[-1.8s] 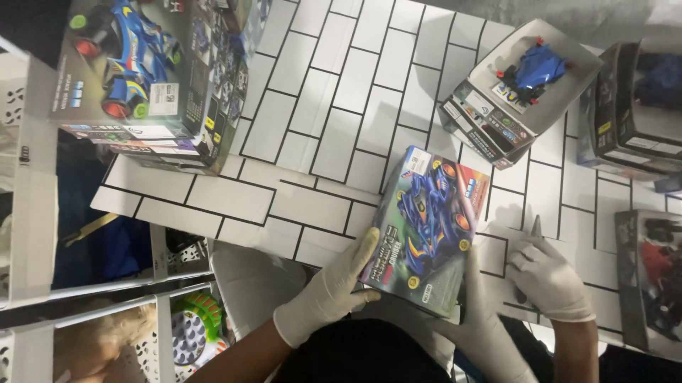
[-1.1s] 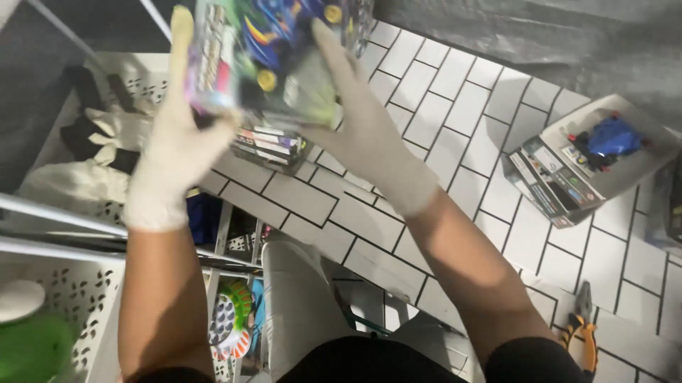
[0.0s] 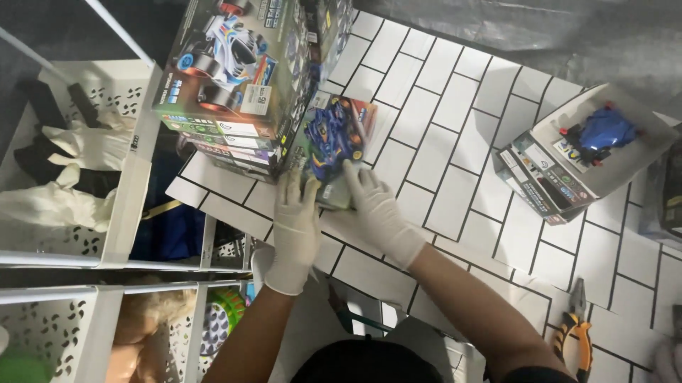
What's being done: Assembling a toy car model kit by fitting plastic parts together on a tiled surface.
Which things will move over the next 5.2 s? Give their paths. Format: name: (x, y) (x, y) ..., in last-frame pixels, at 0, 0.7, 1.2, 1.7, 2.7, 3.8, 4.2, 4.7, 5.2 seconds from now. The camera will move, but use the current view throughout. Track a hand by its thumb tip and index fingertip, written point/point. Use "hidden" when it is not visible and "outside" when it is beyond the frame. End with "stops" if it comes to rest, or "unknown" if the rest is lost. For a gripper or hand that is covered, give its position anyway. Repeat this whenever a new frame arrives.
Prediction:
blue race car kit box: (332, 149) (339, 133) stops
grey cardboard tray: (599, 144) (607, 132) (439, 172) (413, 229) (416, 235) stops
black toy car chassis: (598, 135) (606, 132) (428, 169) (396, 236) (403, 233) (412, 249) (411, 244) (406, 257) (385, 232)
blue toy car body shell: (604, 129) (612, 127) (429, 166) (398, 232) (406, 235) (413, 248) (412, 243) (407, 253) (385, 229)
left hand: (314, 207)/(313, 177) (333, 191)/(346, 167) (336, 196)/(345, 174) (393, 261)/(396, 229) (422, 239)/(411, 231) (420, 262)/(416, 253) (417, 260)/(413, 245) (419, 267)/(409, 248) (400, 234)/(384, 212)
right hand: (336, 216)/(345, 159) (562, 175)/(563, 174) (425, 246)/(423, 253) (426, 248)/(420, 214) (428, 253)/(444, 234) (421, 211)/(422, 211) (426, 203)/(430, 207) (409, 217)/(411, 208) (418, 241)/(420, 236)

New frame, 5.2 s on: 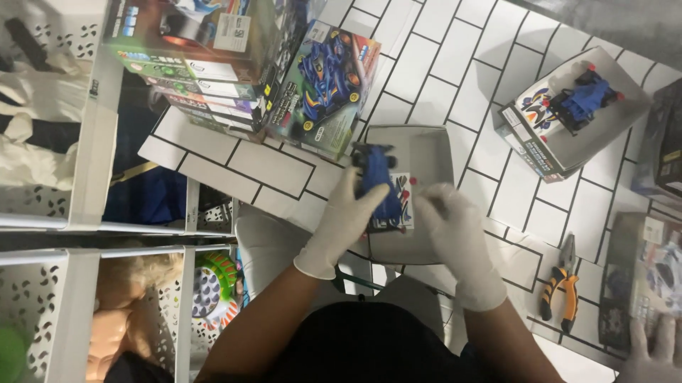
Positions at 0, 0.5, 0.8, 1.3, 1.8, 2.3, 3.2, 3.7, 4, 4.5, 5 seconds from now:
black toy car chassis: (379, 186) (379, 166) (376, 160) (383, 157) (379, 160) (381, 162) (376, 163) (392, 186) (374, 183) (393, 211) (389, 213)
blue toy car body shell: (379, 184) (380, 166) (379, 160) (388, 154) (386, 157) (388, 161) (382, 158) (403, 193) (413, 194) (422, 197) (422, 197)
left hand: (396, 189)/(378, 167) (391, 164)/(356, 137) (392, 156)/(356, 129) (402, 154)/(372, 130) (400, 151)/(366, 135) (402, 174)/(366, 141) (394, 161)/(364, 138) (414, 163)/(411, 149) (387, 164)/(376, 149) (404, 204)/(406, 189) (393, 212)/(394, 202)
right hand: (413, 198)/(415, 194) (410, 217)/(411, 203) (410, 212)/(411, 196) (411, 217)/(409, 208) (413, 214)/(416, 195) (402, 206)/(409, 193) (414, 208)/(414, 202) (384, 231)/(414, 171) (398, 236)/(419, 180) (403, 198)/(401, 179) (401, 193)/(399, 185)

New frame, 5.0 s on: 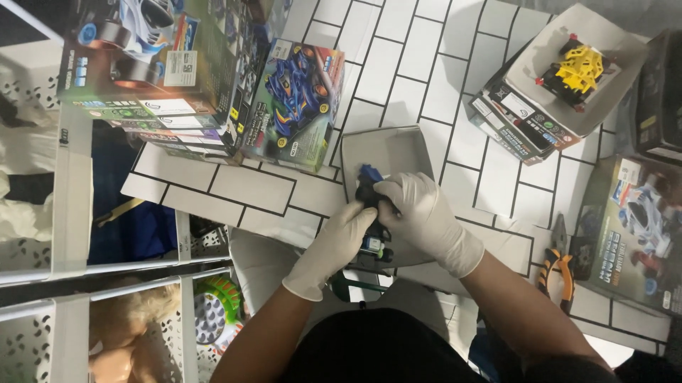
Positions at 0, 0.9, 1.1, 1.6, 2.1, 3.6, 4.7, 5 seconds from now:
black toy car chassis: (372, 220) (360, 199) (377, 203) (380, 208) (380, 208) (375, 172) stops
black wheel with metal axle: hidden hidden hidden hidden hidden (435, 221) (418, 204) (412, 203)
small black toy wheel: hidden hidden (438, 184) (412, 174) (409, 154) hidden hidden hidden
left hand: (373, 220)/(376, 209) (354, 169)/(348, 164) (383, 189)/(358, 156) (408, 180)/(415, 163) (389, 166)/(394, 144) (368, 196)/(352, 190) (412, 214)/(425, 179) (410, 210)/(419, 188)
right hand: (381, 199)/(378, 191) (463, 167)/(461, 161) (446, 180)/(430, 173) (407, 173)/(410, 168) (413, 156)/(409, 148) (430, 226)/(423, 219) (420, 207)/(415, 201) (416, 205)/(413, 199)

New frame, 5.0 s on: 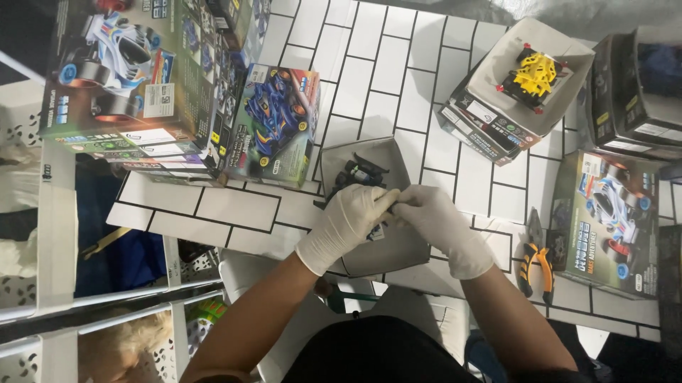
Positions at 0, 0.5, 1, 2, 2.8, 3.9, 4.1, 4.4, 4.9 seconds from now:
black toy car chassis: (354, 184) (354, 184) (349, 186) (347, 185) (347, 200) (364, 191) (369, 189) (368, 186) (350, 179)
left hand: (390, 215)/(396, 194) (385, 209)/(389, 181) (350, 214)/(335, 180) (344, 209)/(329, 149) (354, 224)/(343, 161) (359, 211)/(349, 191) (356, 208)/(355, 186) (361, 210)/(356, 185) (347, 199)/(333, 177)
right hand: (394, 210)/(391, 204) (396, 198)/(391, 190) (361, 202)/(351, 193) (356, 203)/(359, 196) (361, 189)/(357, 192) (365, 195)/(369, 193) (368, 194)/(373, 192) (371, 191)/(376, 188) (391, 203)/(396, 190)

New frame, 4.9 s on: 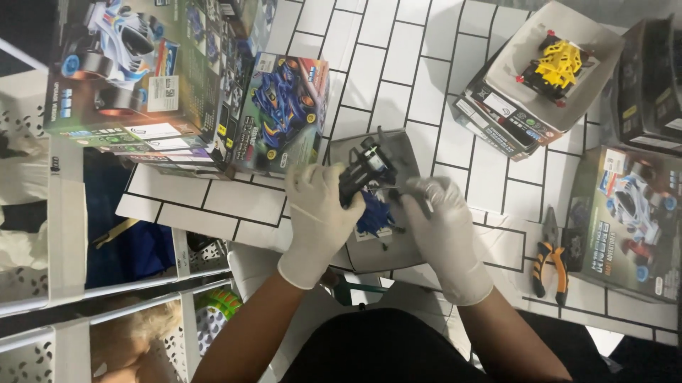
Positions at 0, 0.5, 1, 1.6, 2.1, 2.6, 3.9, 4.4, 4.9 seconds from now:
black toy car chassis: (361, 174) (363, 183) (381, 207) (362, 199) (375, 199) (382, 195) stops
small black toy wheel: hidden hidden hidden hidden (418, 197) (404, 203) (415, 202) (416, 205) (427, 208)
left hand: (357, 195)/(343, 172) (352, 203)/(346, 171) (393, 192)/(362, 157) (357, 164)/(348, 160) (381, 187)/(380, 173) (409, 204)/(407, 209) (417, 199)/(413, 202) (410, 200)/(408, 202) (405, 195)/(404, 190)
right hand: (403, 200)/(408, 186) (393, 192)/(408, 156) (405, 173)/(421, 156) (453, 168)/(448, 166) (421, 202)/(407, 181) (410, 211)/(401, 197) (418, 201)/(411, 191) (424, 206)/(414, 195) (426, 208)/(418, 198)

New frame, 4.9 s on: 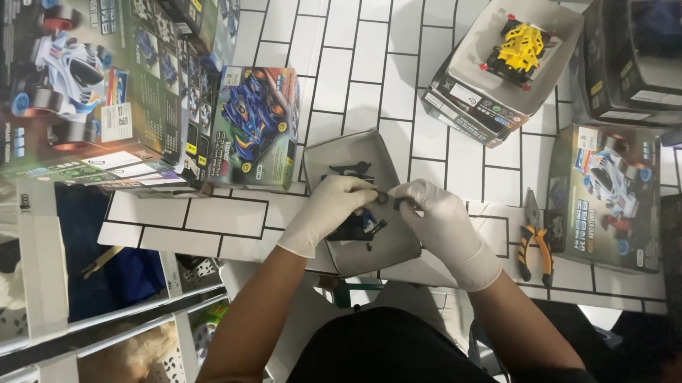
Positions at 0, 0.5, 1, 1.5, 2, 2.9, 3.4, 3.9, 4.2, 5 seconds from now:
black toy car chassis: (350, 200) (350, 200) (350, 200) (350, 200) (354, 197) (339, 200) (338, 207) (325, 216) (323, 215) (327, 170)
small black toy wheel: (403, 203) (376, 194) (387, 209) (392, 196) hidden hidden hidden hidden hidden hidden
left hand: (379, 193)/(378, 188) (375, 199)/(375, 153) (383, 202)/(392, 188) (377, 201)/(382, 165) (366, 219)/(330, 188) (352, 209)/(343, 164) (332, 230)/(330, 179) (319, 246)/(326, 199) (319, 241)/(323, 187) (323, 196)/(328, 152)
right hand: (402, 203)/(393, 195) (379, 202)/(377, 190) (379, 212)/(380, 203) (401, 196)/(391, 185) (376, 187)/(374, 180) (403, 192)/(408, 193) (388, 188)/(376, 185) (361, 204)/(363, 201) (353, 225)/(339, 198) (375, 203)/(374, 186)

